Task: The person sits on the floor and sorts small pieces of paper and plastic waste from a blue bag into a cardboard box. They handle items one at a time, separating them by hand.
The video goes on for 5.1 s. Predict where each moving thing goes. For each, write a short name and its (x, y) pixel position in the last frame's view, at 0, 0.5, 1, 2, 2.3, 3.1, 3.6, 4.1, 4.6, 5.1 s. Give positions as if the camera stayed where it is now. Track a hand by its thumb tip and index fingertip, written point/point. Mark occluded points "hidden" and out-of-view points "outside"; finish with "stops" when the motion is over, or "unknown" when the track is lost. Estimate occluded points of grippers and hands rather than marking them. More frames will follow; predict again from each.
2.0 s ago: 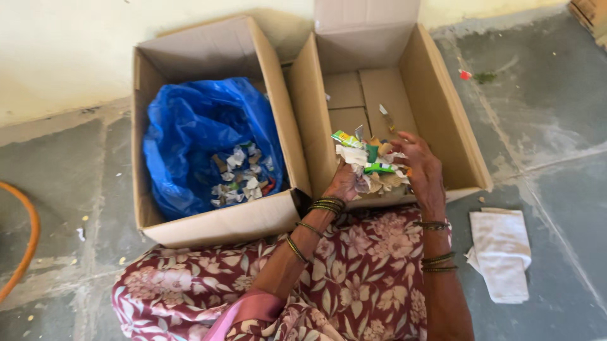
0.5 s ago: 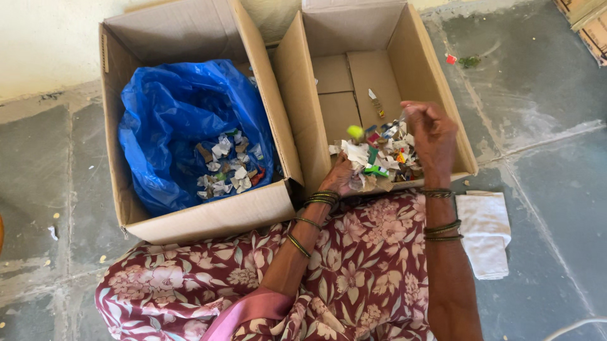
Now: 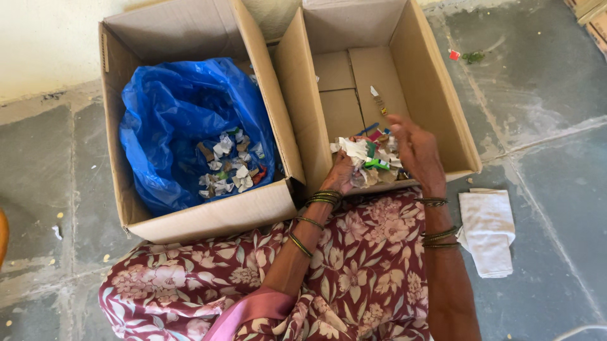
handful of paper and plastic scraps: (365, 161) (358, 160) (353, 151) (357, 163) (358, 166) (371, 163) (370, 162) (367, 160) stops
dark green plastic piece: (371, 150) (367, 147) hidden hidden hidden (367, 146) (366, 145) (391, 131) (419, 117) (340, 141)
bright green wrapper: (377, 164) (369, 160) hidden hidden (365, 159) (370, 160) (371, 160) (389, 152) (389, 148) (380, 141)
crumpled white paper scrap: (354, 149) (350, 148) (331, 145) (329, 125) (328, 118) (395, 128) hidden hidden hidden hidden
brown paper scrap: hidden hidden hidden hidden hidden (377, 172) (376, 173) (371, 170) (374, 168) (388, 158)
left hand: (361, 151)/(360, 143) (356, 145)/(358, 141) (352, 136)/(366, 139) (364, 144)/(366, 142) (361, 140)/(364, 138) stops
right hand: (396, 128)/(392, 118) (370, 155)/(377, 125) (357, 162)/(360, 148) (307, 148)/(307, 144) (327, 128)/(331, 116) (420, 127)/(418, 128) (388, 142)/(387, 130) (409, 120)/(410, 116) (445, 114)/(443, 110) (405, 155)/(410, 150)

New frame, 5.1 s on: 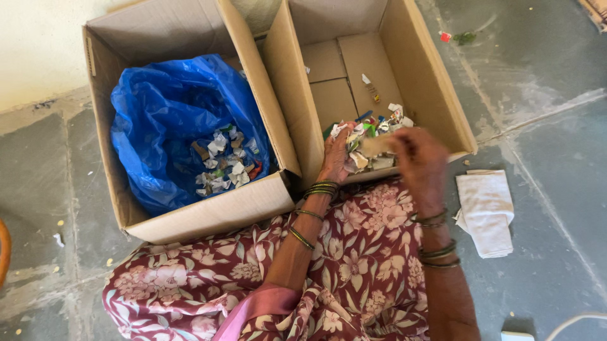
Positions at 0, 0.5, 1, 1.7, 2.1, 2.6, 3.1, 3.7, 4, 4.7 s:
bright green wrapper: (370, 129) (374, 137) (421, 116) (422, 133) (423, 142) stops
right hand: (394, 140)/(399, 135) (376, 135)/(383, 120) (429, 108)/(438, 96) (421, 105)/(420, 108) (359, 146)/(361, 127) (356, 136)/(361, 129) (412, 109)/(414, 107) (401, 139)/(400, 134) (396, 119)/(397, 114) (386, 118)/(385, 109)

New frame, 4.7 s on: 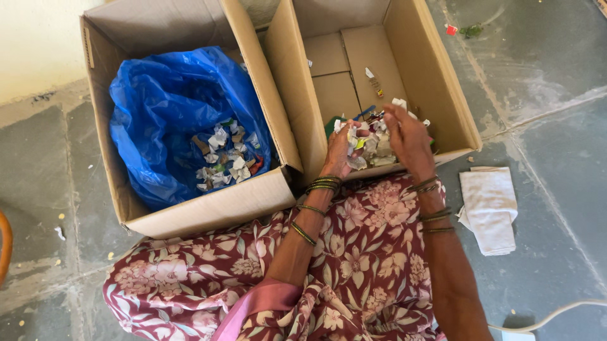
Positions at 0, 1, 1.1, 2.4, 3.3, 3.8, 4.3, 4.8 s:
left hand: (348, 121)/(358, 125) (348, 122)/(356, 127) (350, 122)/(358, 127) (343, 121)/(357, 127) (345, 122)/(362, 126) (331, 118)/(359, 121) stops
right hand: (389, 114)/(387, 105) (376, 141)/(371, 127) (365, 143)/(360, 134) (383, 119)/(380, 111) (400, 108)/(403, 99) (349, 146)/(342, 126) (391, 116)/(392, 111) (351, 135)/(350, 125)

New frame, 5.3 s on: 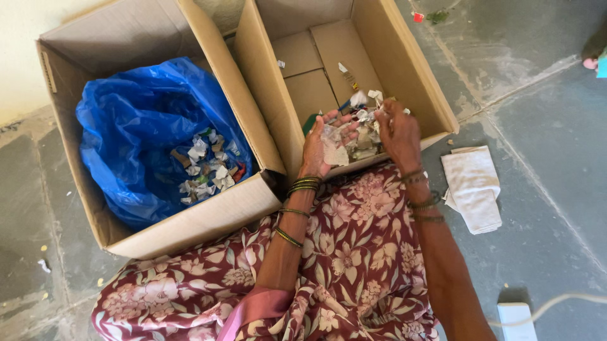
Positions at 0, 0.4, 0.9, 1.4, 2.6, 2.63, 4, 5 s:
small bunch of mixed scraps: hidden hidden hidden (209, 166) (209, 159) (209, 158) (220, 163) (164, 100)
translucent plastic piece: (335, 152) (333, 140) (374, 102) (364, 133) stops
orange plastic strip: (239, 172) (239, 172) (239, 172) (239, 172) (239, 172) (239, 172) hidden (174, 85)
left hand: (317, 116)/(337, 112) (313, 115)/(335, 106) (294, 109)/(313, 88) (195, 143)/(186, 135) (223, 142)/(213, 122) (222, 140)/(213, 122) (232, 166)/(233, 158) (145, 76)/(171, 86)
right hand: (376, 114)/(383, 102) (339, 143)/(347, 127) (393, 104)/(399, 104) (375, 116)/(378, 120) (379, 121)/(378, 122) (380, 121)/(378, 122) (383, 115)/(382, 117) (382, 117)/(385, 122)

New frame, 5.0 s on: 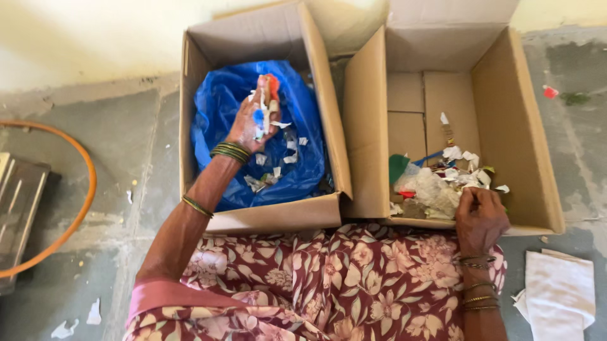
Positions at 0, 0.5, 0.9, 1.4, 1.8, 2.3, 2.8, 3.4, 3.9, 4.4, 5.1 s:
small bunch of mixed scraps: (266, 109) (414, 154) (421, 176) (415, 181) (418, 181) (419, 187) stops
orange plastic strip: (273, 87) (421, 121) (421, 136) (422, 154) (431, 159) (473, 165) (429, 211) stops
small blue wrapper: (258, 117) (408, 157) (436, 163) (476, 173) hidden hidden hidden hidden hidden (491, 174) (491, 174)
left hand: (257, 82)/(274, 95) (411, 122)/(424, 138) (418, 145)/(426, 156) (416, 148)/(423, 165) (423, 153)/(431, 171) (427, 157)/(435, 175) (431, 163)/(439, 169) (432, 164)/(432, 172) (429, 161)/(430, 171) (429, 161)/(433, 172) (427, 159)/(433, 178)
right hand: (468, 190)/(469, 195) (471, 194)/(471, 194) (433, 191)/(447, 175) (499, 170)/(506, 163) (467, 169)/(470, 156) (488, 163)/(487, 157) (447, 164)/(453, 167) (502, 153)/(508, 152) (463, 169)/(462, 165) (444, 172)/(445, 170) (440, 185)/(445, 175)

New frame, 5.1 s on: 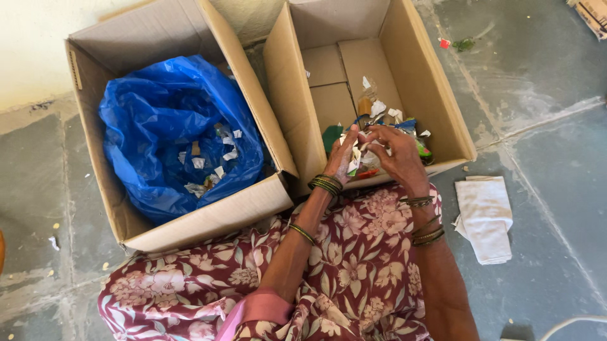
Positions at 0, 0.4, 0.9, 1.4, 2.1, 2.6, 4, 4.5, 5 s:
right hand: (368, 145)/(370, 135) (402, 130)/(407, 118) (345, 161)/(351, 142) (384, 136)/(388, 120) (399, 134)/(414, 132) (407, 134)/(413, 124) (383, 140)/(382, 135) (353, 149)/(356, 147) (412, 124)/(417, 119)

